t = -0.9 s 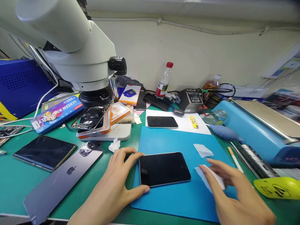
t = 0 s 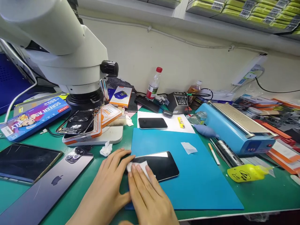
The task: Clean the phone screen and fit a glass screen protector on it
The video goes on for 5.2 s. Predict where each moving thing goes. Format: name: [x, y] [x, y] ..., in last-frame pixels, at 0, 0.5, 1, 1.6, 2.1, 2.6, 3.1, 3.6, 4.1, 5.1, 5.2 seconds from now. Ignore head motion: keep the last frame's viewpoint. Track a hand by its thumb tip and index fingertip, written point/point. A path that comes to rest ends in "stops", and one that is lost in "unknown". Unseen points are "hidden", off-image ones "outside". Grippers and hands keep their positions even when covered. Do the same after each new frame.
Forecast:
large white cleaning wipe: [139, 167] [143, 157] [166, 164] [143, 176] [199, 172] [189, 161] [190, 162] hidden hidden [186, 164] [186, 164]
left hand: [130, 179]/[135, 158] [124, 180]/[135, 156] [135, 184]/[135, 155] [132, 190]/[134, 152] [134, 179]/[133, 150] [135, 181]/[136, 156] [133, 182]/[135, 157] [130, 179]/[135, 154] [136, 182]/[137, 150] [151, 177]/[143, 139] [142, 178]/[139, 143]
right hand: [123, 223]/[133, 173] [133, 180]/[134, 157] [176, 182]/[159, 167] [147, 203]/[136, 185] [201, 166]/[197, 160] [193, 155]/[189, 155] [196, 157]/[187, 152] [183, 162]/[176, 152] [172, 166]/[170, 150] [167, 175]/[169, 152] [168, 171]/[169, 151]

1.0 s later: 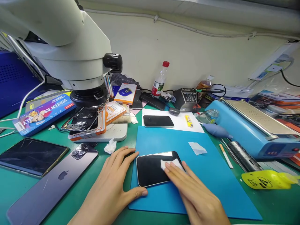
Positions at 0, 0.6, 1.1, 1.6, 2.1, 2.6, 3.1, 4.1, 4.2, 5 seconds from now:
black-screen smartphone with silver edge: [158, 169] [161, 168] [161, 168] [161, 168] [161, 169] [163, 170] [162, 168] [167, 166] [163, 168] [161, 169]
large white cleaning wipe: [172, 165] [148, 176] [209, 176] [198, 163] [199, 165] hidden hidden [194, 166] stops
left hand: [139, 183]/[139, 154] [136, 190]/[138, 151] [138, 179]/[137, 149] [139, 181]/[140, 155] [137, 182]/[139, 156] [134, 178]/[140, 153] [140, 182]/[141, 149] [156, 179]/[148, 138] [146, 179]/[144, 142] [140, 182]/[141, 156]
right hand: [183, 185]/[164, 169] [152, 206]/[140, 186] [212, 170]/[208, 162] [203, 157]/[198, 156] [206, 159]/[195, 153] [192, 164]/[183, 152] [178, 168]/[177, 150] [173, 177]/[175, 152] [175, 173]/[175, 151] [187, 156]/[186, 153]

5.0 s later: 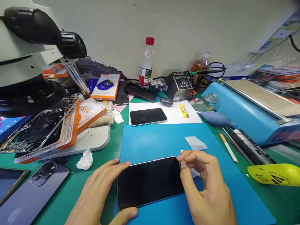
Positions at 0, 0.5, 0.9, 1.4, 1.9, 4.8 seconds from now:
black-screen smartphone with silver edge: [151, 182] [149, 182] [149, 183] [151, 184] [151, 185] [179, 203]
left hand: [129, 195]/[127, 164] [127, 195]/[129, 166] [131, 195]/[129, 165] [129, 197]/[128, 166] [129, 197]/[129, 167] [176, 217]/[166, 169]
right hand: [184, 160]/[183, 157] [182, 162]/[181, 157] [182, 163]/[181, 160] [183, 162]/[184, 159] [184, 163]/[182, 162] [189, 218]/[193, 221]

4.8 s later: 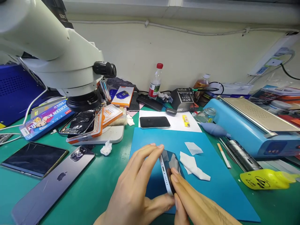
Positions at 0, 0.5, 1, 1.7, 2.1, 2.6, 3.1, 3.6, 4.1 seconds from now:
black-screen smartphone with silver edge: [171, 170] [166, 166] [155, 166] [156, 170] stops
clear glass screen protector: hidden hidden hidden [157, 170] [158, 170] [153, 152] [154, 148] [154, 143] [157, 138]
left hand: [169, 180]/[164, 148] [153, 177]/[156, 144] [144, 178]/[145, 149] [131, 180]/[134, 154] [133, 177]/[134, 150] [139, 150]/[138, 151] [139, 142]/[142, 150] [136, 138]/[140, 143] [142, 138]/[140, 132]

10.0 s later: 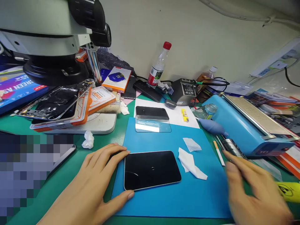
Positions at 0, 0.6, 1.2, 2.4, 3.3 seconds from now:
small thin white wipe: [192, 144] [187, 146] [163, 161] [165, 166] [166, 161]
left hand: [126, 179]/[129, 152] [127, 180]/[130, 151] [127, 182]/[130, 153] [128, 181]/[130, 153] [125, 185]/[128, 154]
right hand: [228, 168]/[223, 153] [190, 157]/[191, 151] [172, 174]/[165, 169] [168, 186]/[168, 165] [163, 178]/[164, 159]

